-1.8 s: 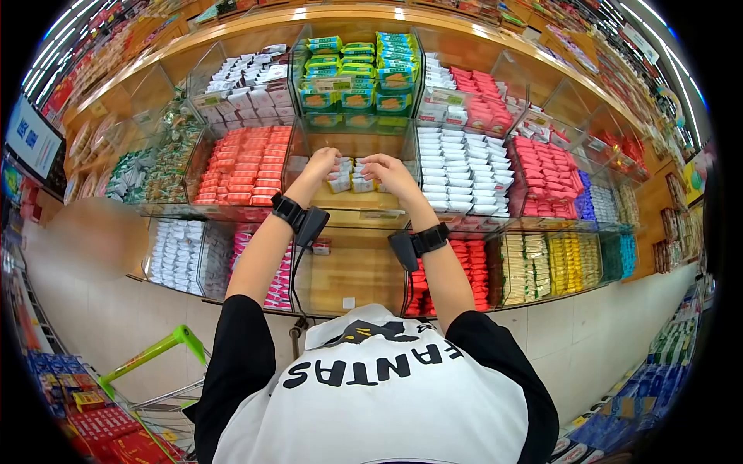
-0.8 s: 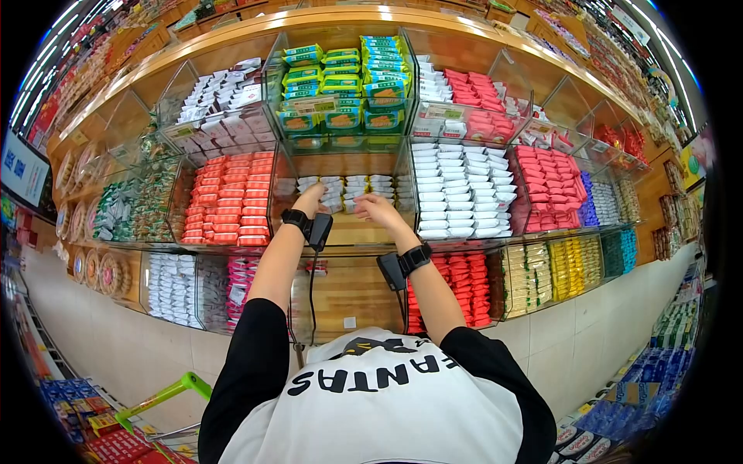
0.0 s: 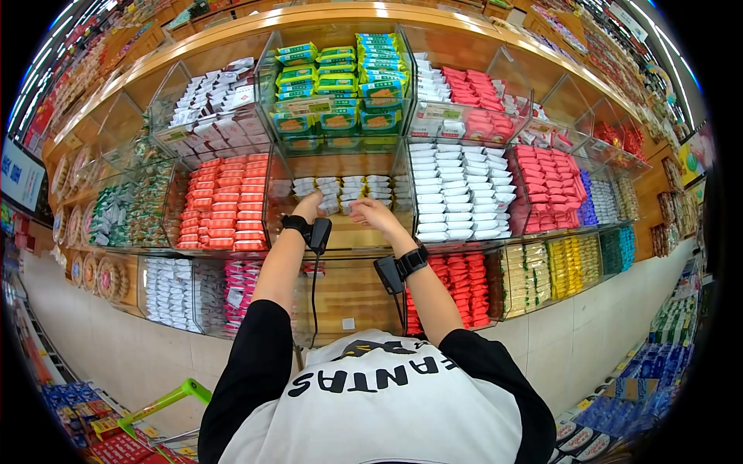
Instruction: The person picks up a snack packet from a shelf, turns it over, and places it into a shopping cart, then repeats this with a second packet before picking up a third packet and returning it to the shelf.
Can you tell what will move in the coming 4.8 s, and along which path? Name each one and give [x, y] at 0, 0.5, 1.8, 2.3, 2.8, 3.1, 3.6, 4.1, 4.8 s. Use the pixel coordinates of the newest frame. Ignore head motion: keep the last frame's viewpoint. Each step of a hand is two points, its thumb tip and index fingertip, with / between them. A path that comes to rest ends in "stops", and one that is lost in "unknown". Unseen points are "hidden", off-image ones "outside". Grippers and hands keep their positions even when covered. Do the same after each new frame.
small stack of white and yellow snack packets: [329, 204] [329, 204] [358, 207] [357, 204] [341, 250] [327, 280] [323, 323] [302, 353] [311, 366]
left hand: [320, 187]/[323, 194] [323, 190]/[325, 196] [353, 193]/[353, 192] [350, 204]/[349, 189] [320, 252]/[316, 234] [307, 284]/[302, 265] [300, 328]/[291, 309] [280, 362]/[276, 357] [299, 374]/[290, 376]
right hand: [355, 201]/[349, 202] [353, 208]/[349, 211] [350, 217]/[354, 191] [349, 209]/[354, 196] [343, 250]/[342, 236] [332, 287]/[330, 262] [334, 322]/[319, 293] [312, 351]/[292, 328] [321, 361]/[300, 343]

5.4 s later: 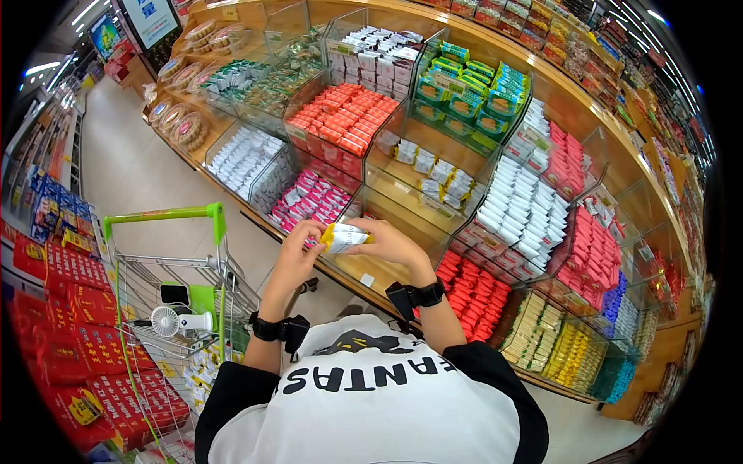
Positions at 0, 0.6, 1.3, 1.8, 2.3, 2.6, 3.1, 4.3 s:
small stack of white and yellow snack packets: [345, 238] [347, 238] [334, 242] [319, 271] [278, 320] [252, 323] [190, 367] [182, 413]
left hand: [322, 245]/[316, 239] [324, 243]/[319, 238] [312, 241]/[305, 240] [298, 272]/[293, 272] [268, 321]/[264, 323] [246, 323]/[243, 324] [197, 367]/[194, 370] [194, 416]/[194, 416]
right hand: [351, 249]/[345, 225] [351, 250]/[347, 224] [343, 251]/[338, 225] [334, 272]/[335, 246] [296, 312]/[296, 296] [269, 308]/[275, 297] [207, 348]/[208, 339] [188, 399]/[186, 392]

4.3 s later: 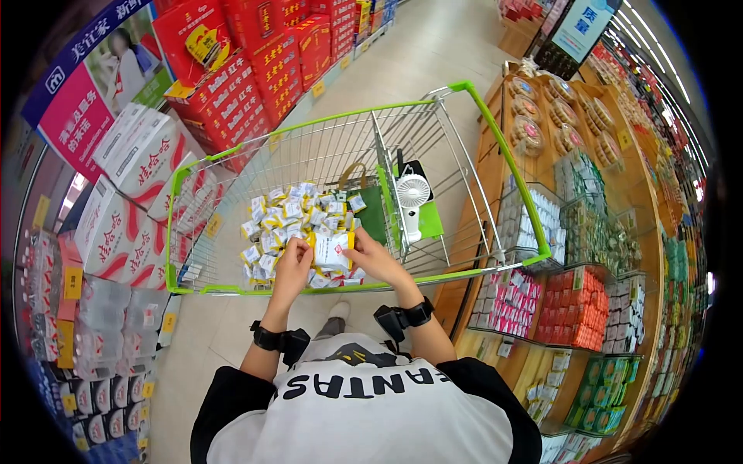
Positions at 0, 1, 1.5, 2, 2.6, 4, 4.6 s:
small stack of white and yellow snack packets: [331, 251] [281, 217] [281, 217] hidden hidden hidden hidden
left hand: [309, 247]/[307, 247] [264, 231]/[263, 220] [272, 241]/[277, 239] [304, 236]/[311, 232] [431, 291]/[436, 288] [553, 361]/[556, 362] [565, 377]/[566, 379]
right hand: [344, 249]/[349, 242] [302, 227]/[317, 200] [313, 253]/[313, 242] [353, 279]/[346, 275] [442, 332]/[434, 321] [542, 378]/[539, 370] [554, 394]/[551, 388]

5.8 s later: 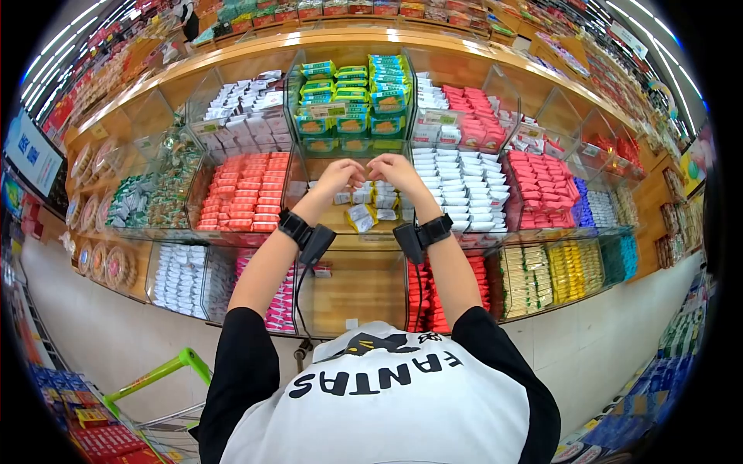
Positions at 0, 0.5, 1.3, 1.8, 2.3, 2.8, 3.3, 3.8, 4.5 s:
left hand: [355, 164]/[363, 166] [349, 185]/[349, 189] [369, 207]/[366, 210] [375, 221]/[369, 219] [366, 226]/[369, 220] [366, 224]/[362, 218] [365, 227]/[364, 220] [370, 230]/[367, 216] [370, 228]/[370, 217]
right hand: [375, 162]/[369, 164] [368, 187]/[368, 192] [373, 196]/[371, 204] [379, 193]/[375, 201] stops

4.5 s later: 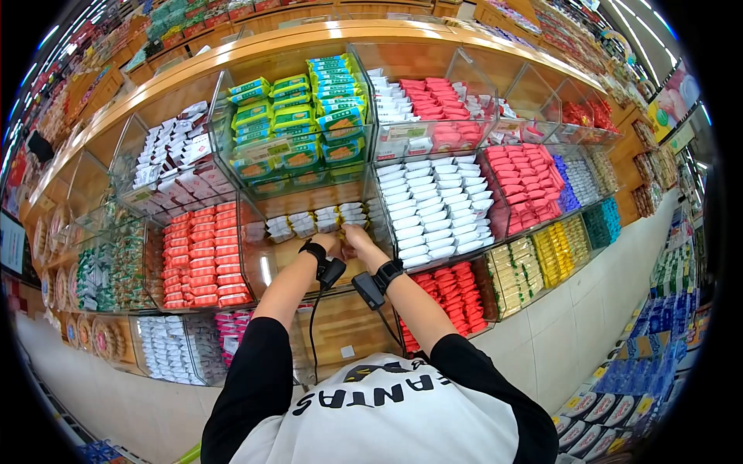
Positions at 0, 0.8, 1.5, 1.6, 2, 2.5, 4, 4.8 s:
small bunch of white and yellow snack packets: [340, 237] [341, 240] [341, 243] [341, 241] [339, 240] [337, 236] [276, 324] [282, 379]
left hand: [344, 262]/[341, 246] [336, 256]/[337, 247] [331, 252]/[335, 243] [331, 251]/[338, 241] [335, 249]/[340, 240] [335, 238]/[338, 232] [286, 337]/[270, 310] [293, 391]/[267, 376]
right hand: [345, 219]/[341, 229] [340, 223]/[339, 228] [338, 223]/[338, 230] [338, 223]/[338, 229] [341, 221]/[338, 231] [338, 225]/[337, 231] [292, 326]/[284, 309] [300, 385]/[290, 367]

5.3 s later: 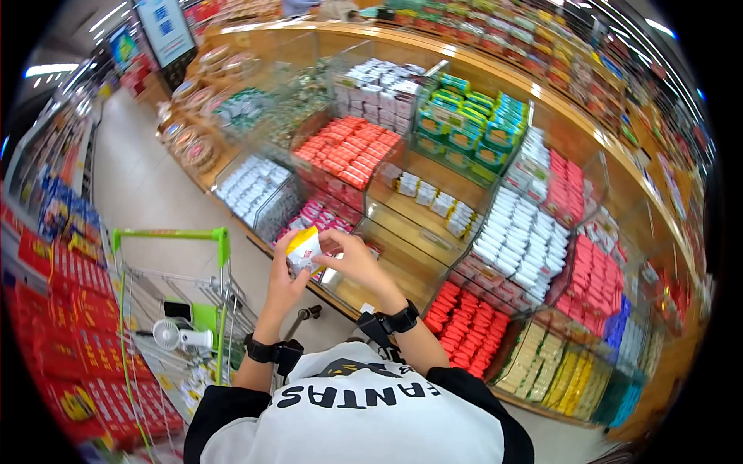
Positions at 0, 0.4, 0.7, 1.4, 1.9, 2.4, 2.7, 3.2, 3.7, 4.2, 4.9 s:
small bunch of white and yellow snack packets: [303, 252] [287, 290] [282, 302] [202, 342] [170, 359] [156, 380] [157, 402] [176, 429] [180, 431] [181, 437] [200, 435]
left hand: [306, 267]/[294, 230] [292, 303]/[277, 271] [288, 316]/[272, 285] [208, 355]/[183, 328] [178, 371]/[155, 349] [165, 389]/[141, 371] [166, 411]/[141, 397] [185, 436]/[159, 428] [191, 436]/[162, 433] [181, 447]/[164, 449] [196, 442]/[194, 438]
right hand: [317, 257]/[318, 240] [299, 291]/[298, 277] [295, 303]/[293, 290] [214, 342]/[209, 328] [180, 359]/[175, 346] [163, 380]/[157, 367] [162, 401]/[158, 391] [181, 426]/[175, 417] [186, 433]/[171, 420] [178, 435]/[172, 423] [191, 428]/[190, 421]

